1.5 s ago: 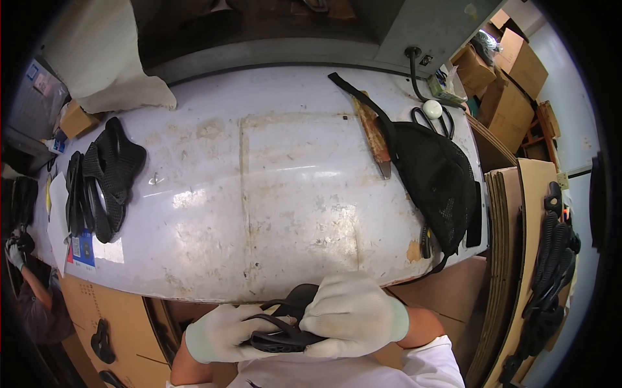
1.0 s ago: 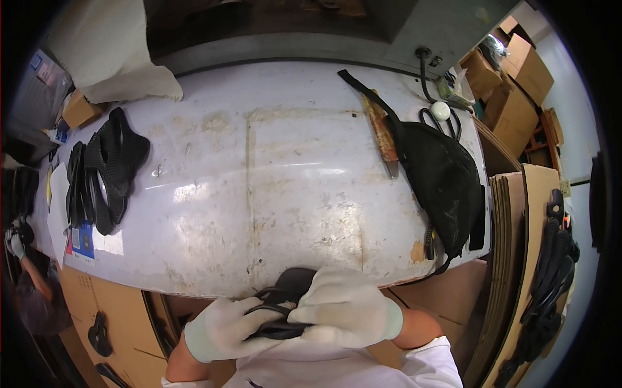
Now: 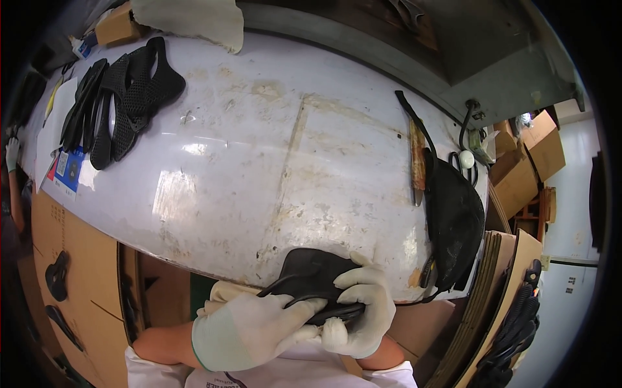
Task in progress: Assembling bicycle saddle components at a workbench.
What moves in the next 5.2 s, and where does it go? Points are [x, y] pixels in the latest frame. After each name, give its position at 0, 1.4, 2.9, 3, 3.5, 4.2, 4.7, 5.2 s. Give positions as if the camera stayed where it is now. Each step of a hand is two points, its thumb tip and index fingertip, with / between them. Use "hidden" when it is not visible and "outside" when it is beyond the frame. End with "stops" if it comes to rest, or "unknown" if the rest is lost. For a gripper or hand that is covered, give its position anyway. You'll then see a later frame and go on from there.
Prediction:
black saddle with honeycomb padding: [313, 289] [309, 290] [297, 326] [299, 331] [295, 316] [301, 323] stops
left hand: [310, 336]/[319, 297] [310, 334]/[303, 300] [276, 357]/[284, 309] [287, 354]/[294, 320] [281, 310]/[277, 279] [299, 326]/[294, 287] [303, 324]/[298, 288] [306, 326]/[294, 293]
right hand: [332, 316]/[346, 298] [328, 310]/[329, 299] [322, 333]/[319, 319] [312, 335]/[313, 321] [311, 293]/[309, 286] [314, 320]/[322, 289] [315, 319]/[326, 291] [315, 324]/[319, 287]

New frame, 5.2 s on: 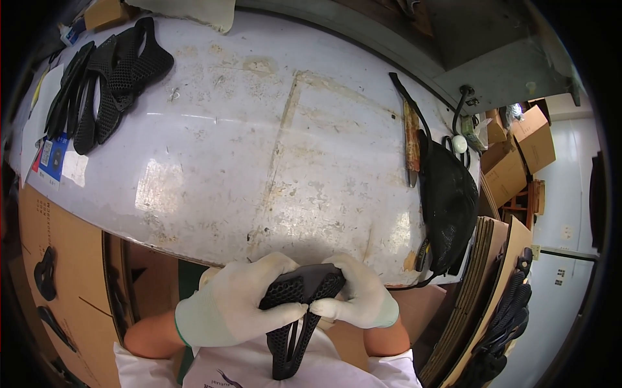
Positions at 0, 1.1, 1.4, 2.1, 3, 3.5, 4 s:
black saddle with honeycomb padding: [299, 308] [318, 299] [368, 266] [335, 180] hidden hidden hidden
black honeycomb saddle pad: [148, 60] [148, 60] [148, 60] [148, 60] [148, 60] [132, 52] [287, 147]
left hand: [304, 313]/[289, 278] [298, 328]/[308, 282] [334, 314]/[376, 284] [209, 177]/[195, 139] [182, 153]/[178, 129] [163, 96]/[147, 56] [269, 115]/[265, 101]
right hand: [313, 311]/[314, 272] [379, 258]/[315, 255] [413, 259]/[347, 238] [356, 263]/[340, 244] [502, 235]/[490, 228] [300, 231]/[294, 215] [328, 200]/[334, 200]

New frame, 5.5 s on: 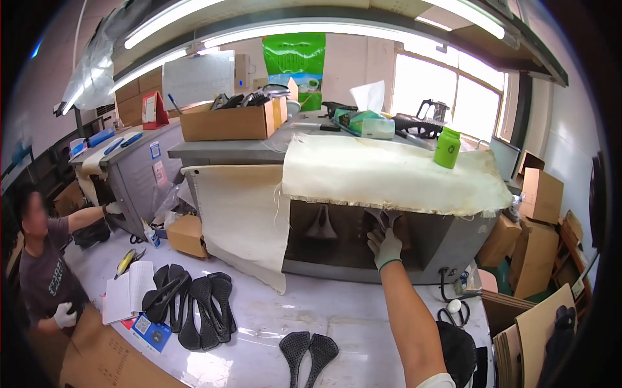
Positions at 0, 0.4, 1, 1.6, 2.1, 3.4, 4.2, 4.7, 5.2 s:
black honeycomb saddle pad: [308, 357] [308, 357] [308, 357] [308, 357] [308, 357] [297, 373] outside stops
black saddle shell with marked rails: [322, 225] [321, 226] [353, 309] [360, 355] [382, 362] outside outside outside outside
bare black saddle shell: hidden hidden hidden hidden outside [317, 219] [317, 219] [317, 219] hidden
right hand: [388, 229]/[382, 229] [322, 233]/[314, 235] [392, 305]/[378, 300] [393, 359]/[394, 343] [417, 364]/[405, 355] outside outside/[348, 387] outside outside

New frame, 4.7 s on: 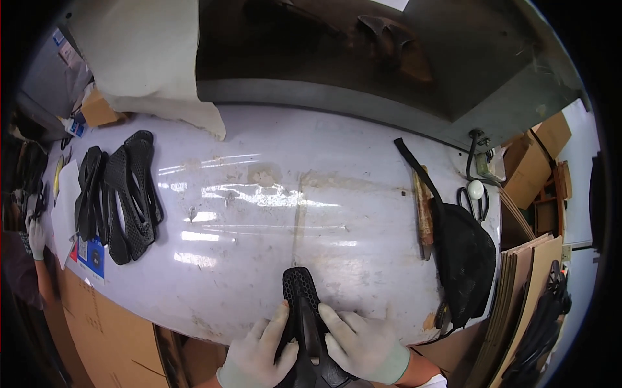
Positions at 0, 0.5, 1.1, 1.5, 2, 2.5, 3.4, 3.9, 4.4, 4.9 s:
black honeycomb saddle pad: [306, 335] [312, 332] [322, 336] [324, 332] [329, 334] [322, 311] [320, 328] [319, 326] stops
black saddle shell with marked rails: [310, 339] [313, 336] [322, 341] [324, 335] [332, 343] [325, 326] [316, 336] [315, 337] [315, 336] [318, 327]
left hand: [295, 343]/[284, 303] [300, 344]/[291, 303] [312, 352]/[307, 311] [315, 347]/[309, 307] [326, 333]/[327, 282] [321, 286]/[319, 244] [310, 295]/[317, 259] [309, 295]/[315, 259] [308, 298]/[320, 260] [306, 337]/[310, 294]
right hand: [330, 336]/[325, 306] [336, 343]/[334, 311] [341, 353]/[341, 319] [331, 353]/[340, 315] [341, 339]/[343, 311] [340, 312]/[346, 287] [348, 381]/[337, 357] [345, 386]/[336, 359] [329, 381]/[325, 358] [343, 363]/[334, 353]

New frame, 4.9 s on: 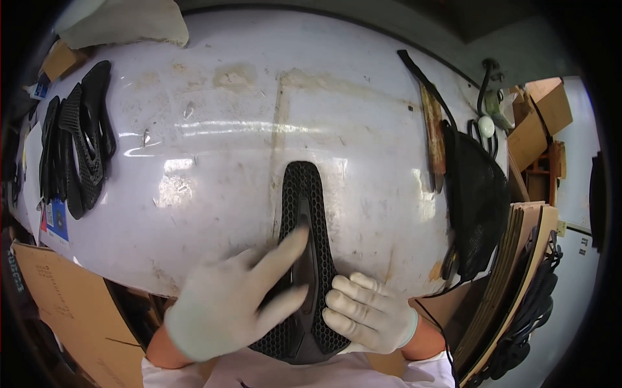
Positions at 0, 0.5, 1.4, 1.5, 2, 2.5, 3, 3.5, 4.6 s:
black honeycomb saddle pad: [305, 270] [292, 275] [300, 271] [298, 270] [295, 267] [293, 270] [307, 347] [297, 350] [286, 367]
black saddle shell with marked rails: [305, 275] [297, 283] [303, 281] [300, 279] [297, 274] [295, 279] [306, 356] [298, 355] [279, 345]
left hand: [290, 292]/[294, 231] [226, 366]/[251, 300] [272, 357]/[281, 312] [276, 359]/[283, 311] [265, 324]/[282, 319] [263, 296]/[252, 235] [305, 341]/[301, 297] [299, 361]/[291, 319] [291, 373]/[290, 350]
right hand: [339, 323]/[327, 311] [338, 323]/[326, 309] [338, 319]/[326, 306] [337, 320]/[324, 306] [333, 326]/[319, 308] [331, 320]/[316, 310] [345, 339]/[330, 294] [305, 364]/[295, 306] outside/[311, 366]

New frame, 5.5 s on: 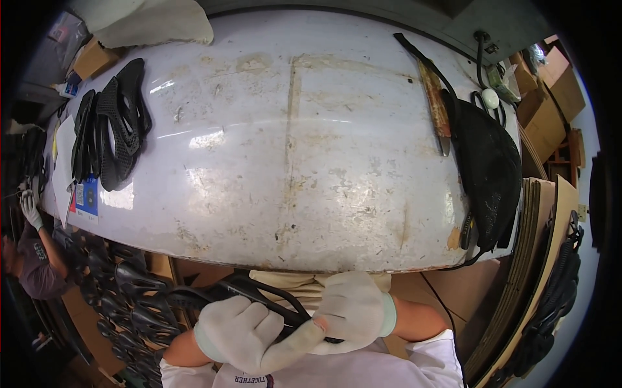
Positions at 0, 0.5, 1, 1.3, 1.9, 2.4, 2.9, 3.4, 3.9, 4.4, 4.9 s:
black honeycomb saddle pad: [267, 325] [275, 324] [284, 324] [270, 307] [290, 311] [310, 275] [309, 275] [308, 272] [313, 262] [307, 256] [306, 260]
black saddle shell with marked rails: [258, 296] [280, 304] [291, 303] [281, 282] [294, 277] [317, 237] [318, 237] [315, 233] [320, 226] stops
left hand: [294, 325]/[304, 319] [170, 341]/[209, 293] [201, 326]/[240, 299] [219, 327]/[241, 295] [276, 345]/[262, 297] [279, 290]/[282, 266] [282, 288]/[277, 263] [276, 277]/[262, 258] [313, 282]/[268, 251] [284, 274]/[285, 229] [305, 275]/[274, 248]
right hand: [302, 343]/[331, 324] [358, 329]/[361, 304] [369, 343]/[382, 310] [331, 317]/[346, 282] [313, 314]/[342, 277] [333, 291]/[386, 269] [334, 286]/[388, 271] [325, 286]/[382, 269] [328, 277]/[385, 258] [335, 272]/[382, 248] [325, 273]/[378, 246]

